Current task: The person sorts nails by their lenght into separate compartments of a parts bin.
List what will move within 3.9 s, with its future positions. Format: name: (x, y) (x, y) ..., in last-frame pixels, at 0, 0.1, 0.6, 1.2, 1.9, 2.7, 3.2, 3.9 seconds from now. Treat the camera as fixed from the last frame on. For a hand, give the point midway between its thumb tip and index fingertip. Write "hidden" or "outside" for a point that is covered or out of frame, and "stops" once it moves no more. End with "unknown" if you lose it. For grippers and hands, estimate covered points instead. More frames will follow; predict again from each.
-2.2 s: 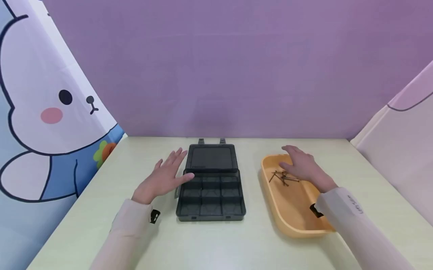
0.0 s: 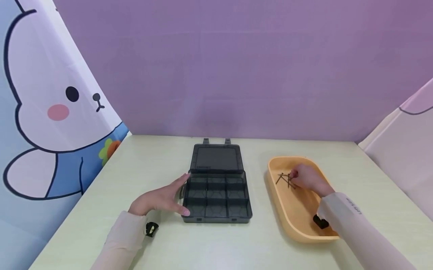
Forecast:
right hand: (293, 181) (293, 179) (295, 178) (292, 178) (291, 184) (289, 185) (287, 182) (278, 177)

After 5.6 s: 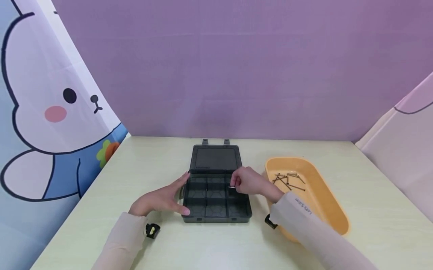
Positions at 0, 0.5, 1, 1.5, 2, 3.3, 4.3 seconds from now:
right hand: (235, 188) (234, 187) (238, 183) (258, 177) (280, 176) (297, 188) (298, 189)

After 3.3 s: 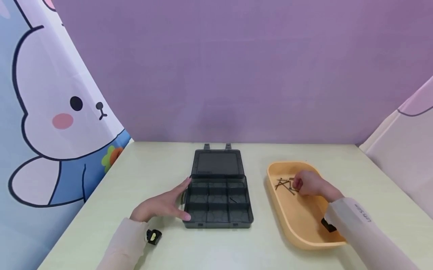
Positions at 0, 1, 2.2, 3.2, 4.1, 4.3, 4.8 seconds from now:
long metal nail: hidden hidden (278, 176) (241, 180) (234, 188) (234, 189) (236, 199)
right hand: (298, 191) (299, 192) (281, 178) (245, 182) (237, 190) stops

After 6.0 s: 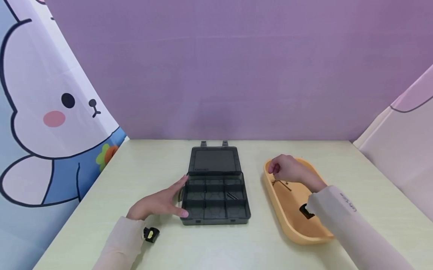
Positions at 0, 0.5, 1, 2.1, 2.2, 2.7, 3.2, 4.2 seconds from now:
right hand: (272, 175) (277, 177) (280, 180) (282, 182) (282, 182) (282, 183) (286, 188) (291, 183)

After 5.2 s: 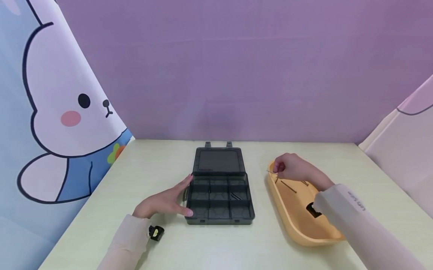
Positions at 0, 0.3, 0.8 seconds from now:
long metal nail: (272, 173) (262, 175) (246, 178)
right hand: (276, 175) (266, 177) (252, 181)

